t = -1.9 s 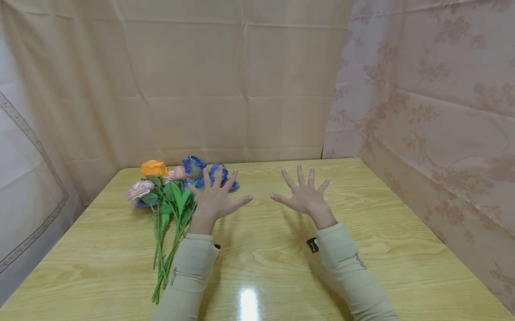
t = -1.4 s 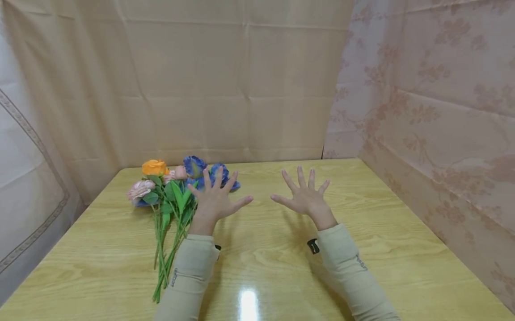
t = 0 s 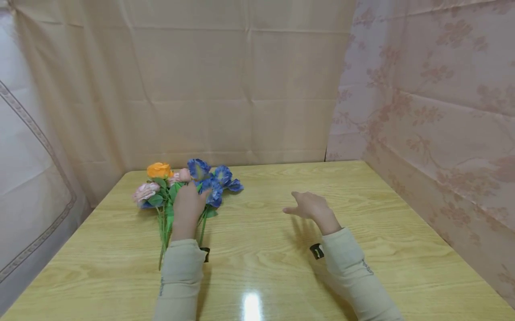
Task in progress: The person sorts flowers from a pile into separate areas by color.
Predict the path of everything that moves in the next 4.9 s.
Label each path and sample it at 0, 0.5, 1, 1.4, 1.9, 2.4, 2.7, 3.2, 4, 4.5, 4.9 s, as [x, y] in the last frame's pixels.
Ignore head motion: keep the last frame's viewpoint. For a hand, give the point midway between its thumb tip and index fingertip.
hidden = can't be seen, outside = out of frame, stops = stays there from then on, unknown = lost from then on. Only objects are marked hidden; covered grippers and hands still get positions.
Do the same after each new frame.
blue iris flower: [212, 192] [212, 192] [212, 192] [209, 193] [209, 181] [210, 171] [225, 164] [244, 161] [257, 162] [258, 160] [261, 156]
left hand: [202, 188] [191, 213] [193, 221] [193, 222] [193, 212] [208, 203] [225, 199] [246, 199] [261, 200] stops
right hand: [289, 201] [289, 206] [288, 207] [288, 208] [288, 210] [283, 211] [270, 211] [255, 214] [255, 214] [258, 213] [263, 209]

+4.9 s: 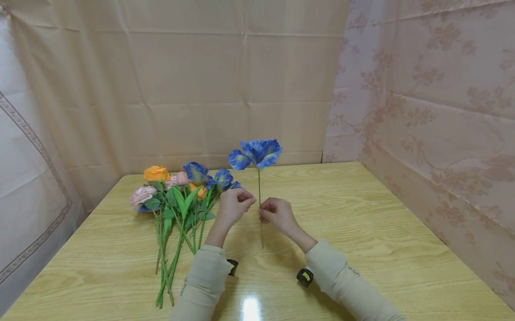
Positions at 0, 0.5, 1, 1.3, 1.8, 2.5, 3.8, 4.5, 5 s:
blue iris flower: [257, 158] [268, 155] [295, 150] [307, 152] [324, 154] [339, 165] [340, 178] stops
right hand: [260, 210] [279, 203] [301, 198] [314, 198] [335, 197] [357, 196] [361, 200] [346, 195] [321, 194]

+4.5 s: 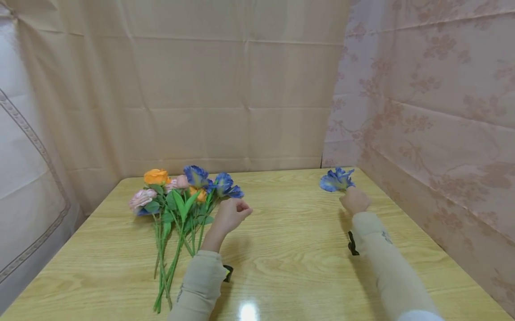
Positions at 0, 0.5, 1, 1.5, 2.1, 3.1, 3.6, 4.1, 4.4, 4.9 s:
pink tulip with green leaves: [172, 202] [172, 202] [172, 202] [172, 202] [173, 203] [190, 216] [183, 202] [191, 197] [205, 197] [224, 194]
left hand: [252, 211] [251, 211] [243, 208] [206, 206] [180, 225] [182, 227] [183, 214] [197, 207] [208, 205] [229, 203]
right hand: [345, 200] [321, 198] [303, 197] [298, 201] [295, 206] [294, 210] [292, 212] [290, 213] [286, 216] [269, 211]

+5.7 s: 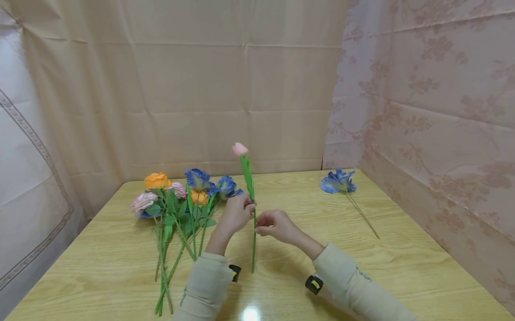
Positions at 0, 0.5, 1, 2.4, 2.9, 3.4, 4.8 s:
pink tulip with green leaves: [253, 198] [253, 195] [255, 196] [291, 197] [306, 202] [310, 206] [310, 209]
left hand: [256, 206] [256, 202] [259, 203] [263, 215] [264, 218] [264, 220] [265, 223]
right hand: [256, 227] [257, 225] [259, 226] [301, 220] [316, 220] [321, 221] [324, 219]

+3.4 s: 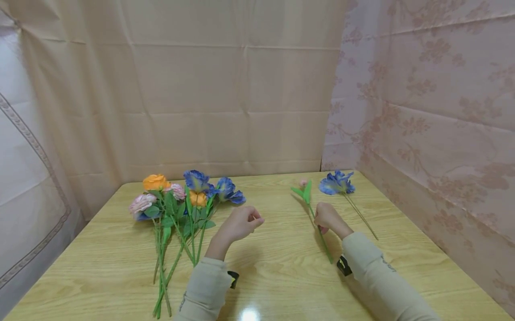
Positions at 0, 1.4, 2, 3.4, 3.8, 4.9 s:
left hand: [263, 221] [265, 224] [264, 224] [224, 212] [205, 221] [192, 233]
right hand: [321, 222] [323, 221] [321, 221] [296, 228] [296, 230] [294, 232]

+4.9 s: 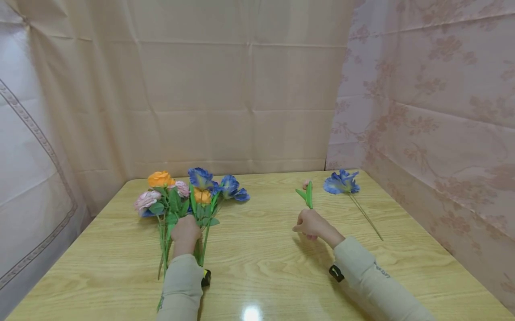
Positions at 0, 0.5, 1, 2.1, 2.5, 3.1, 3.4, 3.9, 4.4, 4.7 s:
blue iris flower: [231, 188] [233, 188] [232, 189] [219, 174] [212, 165] [232, 153] [240, 156] [254, 156] [262, 160] [262, 159]
left hand: [196, 230] [198, 229] [200, 229] [201, 224] [207, 216] [222, 217] [238, 222] [258, 218] [266, 224] [269, 223]
right hand: [297, 231] [298, 232] [298, 233] [296, 235] [295, 235] [288, 235] [284, 235] [272, 229] [264, 231] [269, 226]

